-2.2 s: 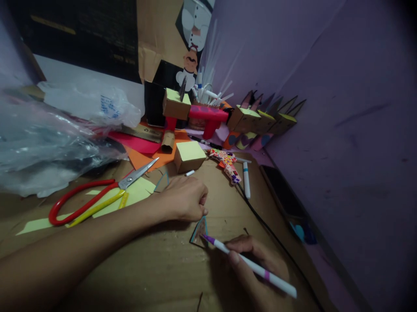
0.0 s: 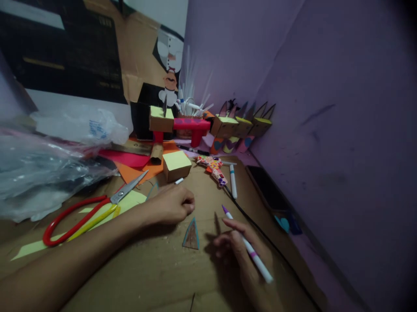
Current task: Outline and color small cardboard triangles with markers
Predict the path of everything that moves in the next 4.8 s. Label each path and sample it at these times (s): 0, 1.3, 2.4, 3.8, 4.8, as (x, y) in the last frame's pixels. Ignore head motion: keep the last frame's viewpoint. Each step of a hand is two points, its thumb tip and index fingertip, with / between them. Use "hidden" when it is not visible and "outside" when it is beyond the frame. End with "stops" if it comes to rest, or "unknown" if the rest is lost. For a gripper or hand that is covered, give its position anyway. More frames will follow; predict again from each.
white marker with purple tip: (247, 244) (218, 229) (213, 216) (229, 215) (236, 270)
small blue-outlined cardboard triangle: (192, 237) (191, 241) (189, 228) (197, 239) (192, 242)
left hand: (192, 207)/(189, 213) (189, 245)/(188, 238) (183, 249)/(197, 236) (188, 254)/(189, 260) (196, 246)/(180, 272)
right hand: (231, 231)/(224, 224) (203, 240)/(203, 224) (194, 230)/(201, 214) (205, 225)/(213, 206) (216, 259)/(211, 247)

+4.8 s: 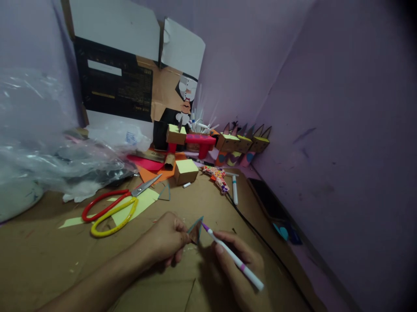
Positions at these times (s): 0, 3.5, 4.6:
white marker with purple tip: (232, 256) (225, 261) (230, 260)
right hand: (215, 244)/(211, 237) (212, 247)/(205, 247) (216, 248)/(208, 253)

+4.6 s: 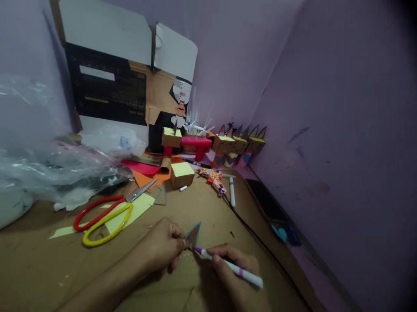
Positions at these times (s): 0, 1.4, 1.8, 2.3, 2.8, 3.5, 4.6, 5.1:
white marker with purple tip: (228, 265) (228, 257) (228, 257) (229, 268) (227, 265) (221, 266) (225, 255) (225, 258)
right hand: (213, 254)/(205, 258) (213, 246)/(206, 246) (214, 246)/(207, 248) (214, 254)/(206, 262) (213, 254)/(204, 258) (208, 258)/(199, 257) (213, 246)/(205, 239) (212, 248)/(204, 245)

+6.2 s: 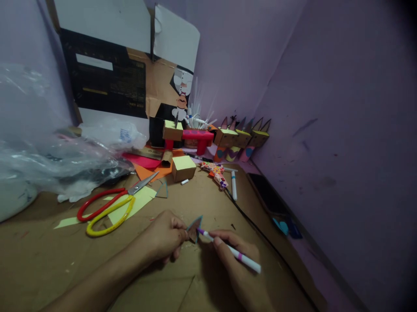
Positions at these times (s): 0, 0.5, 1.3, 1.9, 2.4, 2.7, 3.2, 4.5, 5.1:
left hand: (196, 232)/(189, 247) (195, 233)/(189, 248) (192, 233)/(189, 247) (194, 231)/(186, 246) (200, 228)/(185, 245) (201, 230)/(184, 247) (202, 229)/(184, 246) (204, 228)/(185, 247) (200, 229)/(186, 248)
right hand: (216, 239)/(207, 240) (218, 243)/(209, 246) (215, 244)/(206, 249) (216, 244)/(207, 251) (215, 242)/(207, 248) (216, 241)/(208, 247) (217, 239)/(208, 244) (218, 245)/(215, 247) (216, 242)/(213, 247)

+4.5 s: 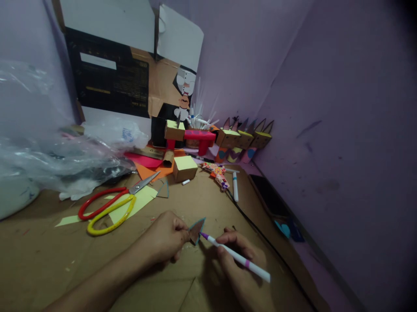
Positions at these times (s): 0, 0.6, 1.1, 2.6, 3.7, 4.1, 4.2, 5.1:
white marker with purple tip: (235, 256) (232, 253) (234, 255) (230, 253) (224, 258) (226, 260) (231, 256) (230, 260)
left hand: (205, 229)/(186, 248) (202, 230)/(187, 249) (202, 230)/(186, 247) (200, 230)/(185, 249) (193, 233)/(188, 247) (194, 233)/(188, 248) (196, 232)/(187, 249) (197, 231)/(186, 247)
right hand: (220, 247)/(216, 248) (217, 244)/(214, 249) (219, 246)/(216, 251) (215, 244)/(212, 249) (211, 250)/(206, 250) (213, 252)/(208, 253) (216, 249)/(211, 251) (216, 250)/(214, 257)

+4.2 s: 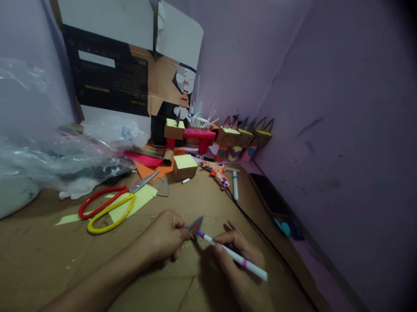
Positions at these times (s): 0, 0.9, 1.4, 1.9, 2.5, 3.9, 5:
white marker with purple tip: (231, 254) (230, 258) (231, 260) (231, 259) (235, 254) (228, 260) (222, 257)

